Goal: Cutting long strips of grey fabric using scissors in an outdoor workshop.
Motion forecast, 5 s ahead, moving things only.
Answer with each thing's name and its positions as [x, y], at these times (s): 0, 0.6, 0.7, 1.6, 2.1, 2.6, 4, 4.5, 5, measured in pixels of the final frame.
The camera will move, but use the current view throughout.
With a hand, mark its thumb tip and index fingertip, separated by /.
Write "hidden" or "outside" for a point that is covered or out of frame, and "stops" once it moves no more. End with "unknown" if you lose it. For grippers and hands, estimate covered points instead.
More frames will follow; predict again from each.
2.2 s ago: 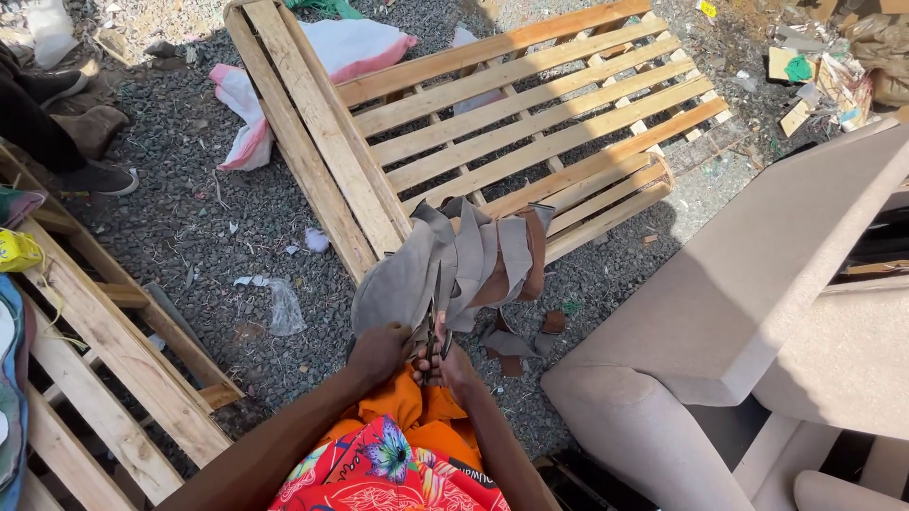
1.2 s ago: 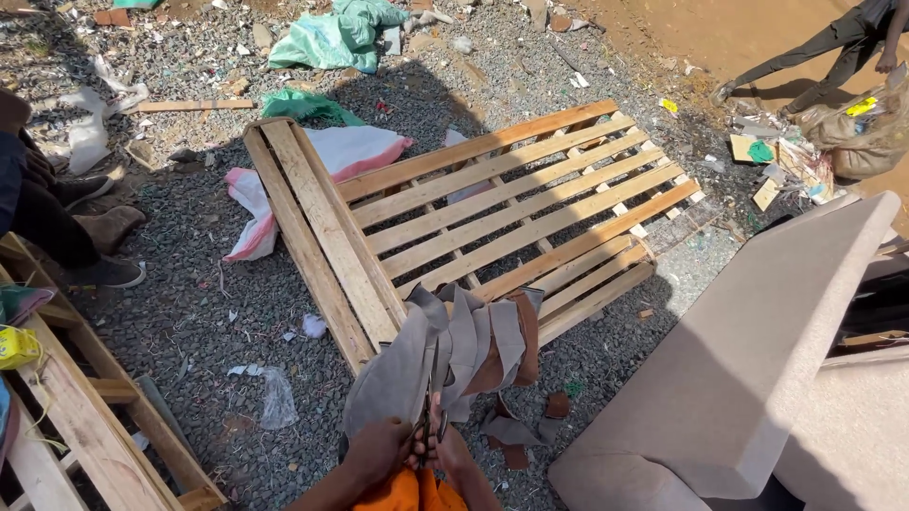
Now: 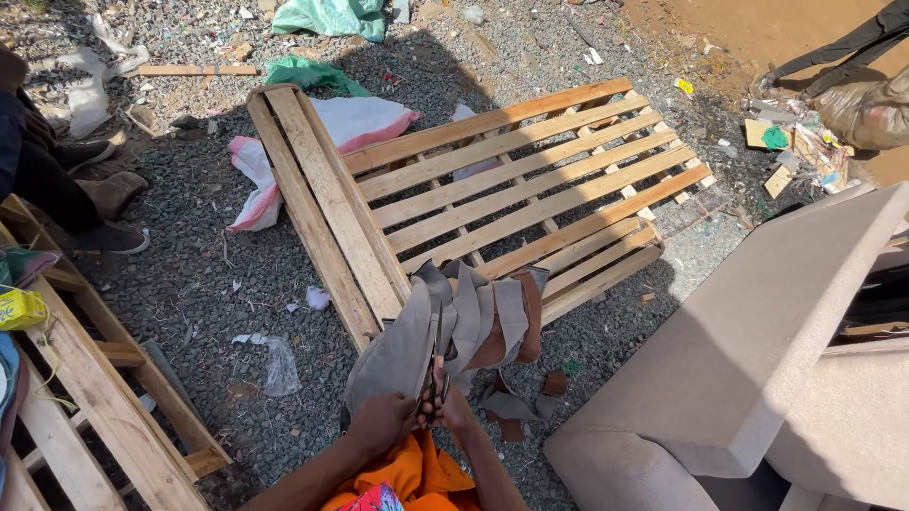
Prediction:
large metal scissors: [432, 383] [434, 387] [437, 380] [444, 380] [456, 405] [458, 375] [405, 366] [405, 364] [410, 361]
long grey fabric piece: [395, 348] [397, 352] [397, 353] [399, 357] [409, 352] [413, 281] [394, 308] [391, 299] [393, 301]
left hand: [420, 415]/[411, 415] [422, 419]/[412, 418] [417, 419]/[407, 418] [410, 433]/[399, 431] [417, 307]/[416, 332] [424, 285]/[424, 268] [404, 344]/[399, 347] [407, 345]/[396, 344] [415, 344]/[416, 334]
right hand: [440, 358]/[424, 402] [444, 356]/[427, 402] [441, 357]/[429, 389] [447, 365]/[436, 397] [467, 414]/[453, 453] [469, 386]/[456, 419] [404, 366]/[390, 404] [406, 363]/[404, 401] [419, 360]/[395, 398]

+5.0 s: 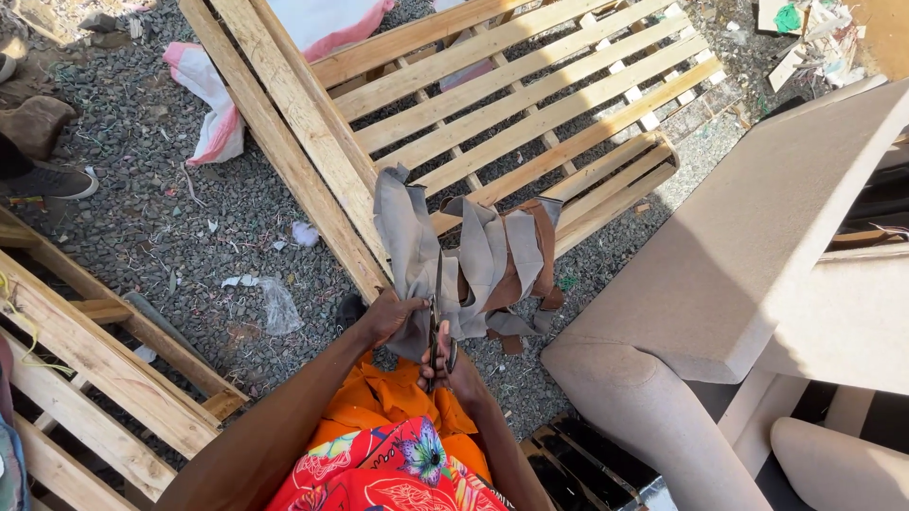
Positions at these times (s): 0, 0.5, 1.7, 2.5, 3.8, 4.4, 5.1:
large metal scissors: [435, 324] [432, 328] [451, 335] [455, 331] [455, 334] [446, 332] [453, 335]
long grey fabric piece: [405, 255] [403, 257] [411, 268] [410, 275] [411, 271] [405, 271] [405, 283]
left hand: [435, 302]/[431, 288] [418, 318]/[416, 302] [429, 339]/[428, 326] [421, 292]/[410, 291] [435, 305]/[418, 305] [422, 305]/[415, 305] [408, 275]/[416, 275]
right hand: [445, 324]/[422, 360] [441, 332]/[418, 366] [464, 321]/[444, 362] [469, 330]/[455, 373] [467, 327]/[459, 370] [458, 328]/[445, 370] [457, 344]/[458, 378]

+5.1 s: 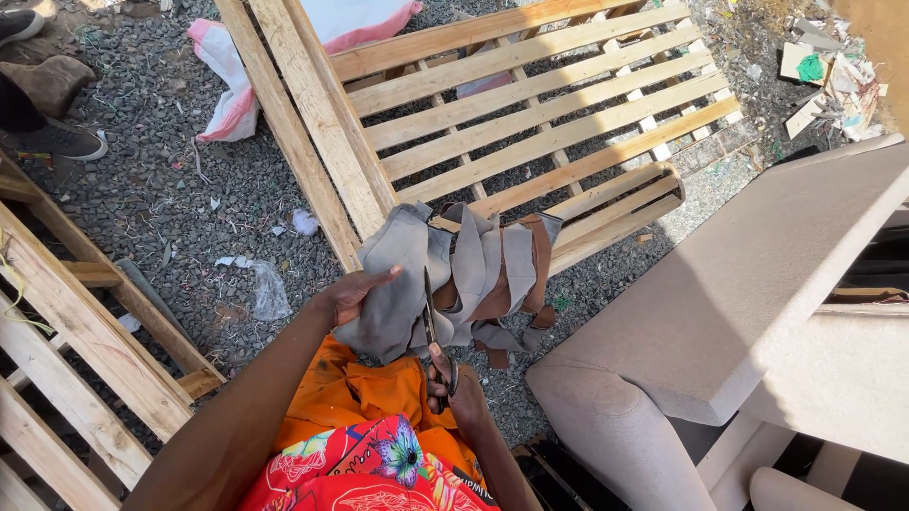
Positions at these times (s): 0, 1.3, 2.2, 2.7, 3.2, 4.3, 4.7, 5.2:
large metal scissors: [432, 338] [431, 328] [424, 332] [418, 336] [416, 328] [417, 323] [412, 311] [418, 301]
left hand: [396, 272]/[405, 274] [430, 297]/[418, 296] [419, 319]/[416, 312] [413, 329]/[410, 319] [417, 331]/[403, 315] [407, 338]/[389, 312] [392, 328]/[379, 312] [393, 316]/[377, 286]
right hand: [434, 348]/[431, 382] [444, 335]/[411, 372] [434, 333]/[415, 371] [432, 330]/[406, 372] [432, 331]/[400, 360] [442, 314]/[400, 349] [437, 308]/[391, 337] [440, 299]/[398, 325]

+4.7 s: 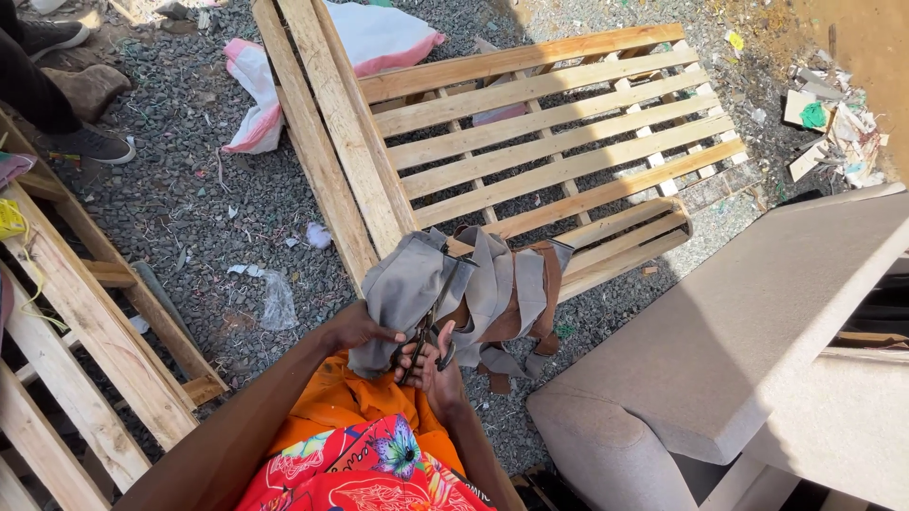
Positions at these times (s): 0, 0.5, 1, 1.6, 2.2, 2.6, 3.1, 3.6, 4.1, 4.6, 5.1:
large metal scissors: [426, 326] [433, 317] [425, 307] [404, 300] [404, 300] [413, 289] [416, 279] [424, 270] [433, 265] [443, 250] [456, 244]
long grey fabric piece: [402, 294] [407, 279] [396, 271] [368, 257] [383, 246] [394, 251] [398, 244] [400, 252] stops
left hand: [406, 342]/[392, 325] [409, 330]/[392, 300] [387, 330]/[384, 299] [332, 231]/[372, 246] [415, 212]/[413, 221] [431, 201]/[430, 221] [433, 192]/[437, 211] [444, 201]/[437, 225] [449, 212]/[432, 231] [445, 221]/[431, 238] [447, 222]/[431, 243]
right hand: [452, 324]/[404, 351] [455, 316]/[411, 339] [440, 310]/[401, 328] [416, 302]/[389, 325] [406, 323]/[377, 341] [393, 322]/[385, 320] [401, 306]/[392, 325] [423, 302]/[392, 309] [432, 291]/[394, 299] [448, 277]/[402, 289] [468, 271]/[418, 283]

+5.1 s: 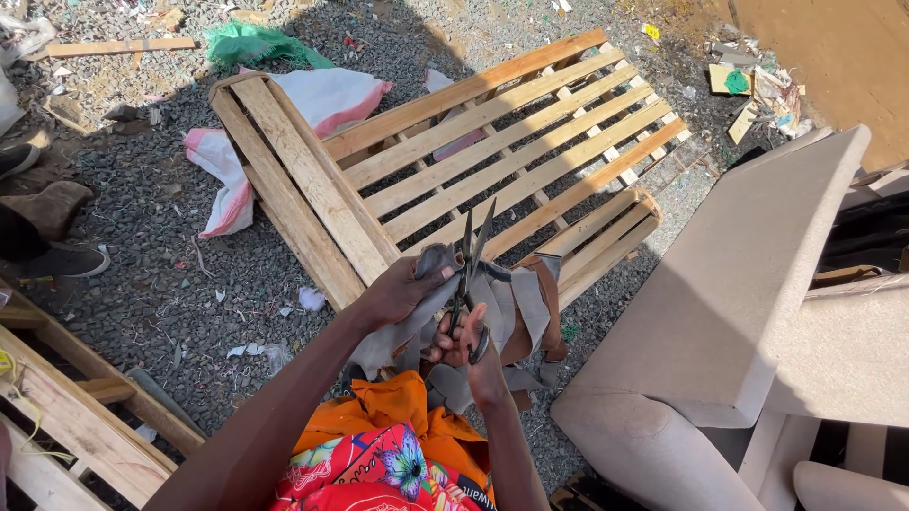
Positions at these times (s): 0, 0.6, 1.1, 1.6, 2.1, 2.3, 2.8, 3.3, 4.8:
large metal scissors: [466, 287] [439, 316] [465, 324] [451, 356] [472, 366] [489, 384] [541, 419] [545, 434] [629, 411]
long grey fabric piece: [412, 309] [444, 230] [370, 277] [374, 284] [370, 305] [383, 321] [476, 413] [494, 425] [531, 346]
left hand: [453, 268]/[442, 291] [478, 98]/[488, 124] [349, 257]/[324, 256] [326, 291]/[326, 276] [336, 391]/[326, 375] [386, 378]/[390, 374] [447, 377]/[471, 380] outside/[529, 475] [503, 234]/[507, 224]
right hand: [484, 310]/[439, 331] [400, 331]/[423, 325] [428, 360]/[442, 365] [424, 396]/[438, 399] [447, 405]/[457, 410] [462, 423]/[473, 427] [504, 472]/[512, 423] [517, 473]/[526, 465] [575, 452]/[583, 407]

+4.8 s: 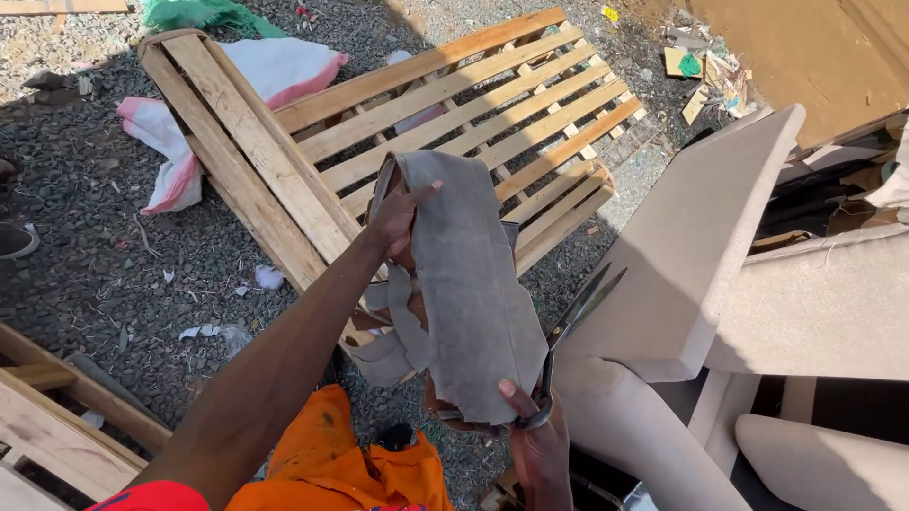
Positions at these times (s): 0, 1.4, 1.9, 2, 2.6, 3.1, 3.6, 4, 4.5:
large metal scissors: [557, 343] outside outside outside outside outside outside outside outside
long grey fabric piece: [469, 291] [423, 484] [428, 471] [431, 474] [425, 479] [418, 473] [413, 477] [410, 475] [408, 467]
left hand: [440, 183]/[447, 177] outside outside outside outside outside outside outside outside
right hand: [505, 382]/[517, 346] outside outside outside outside outside outside outside outside

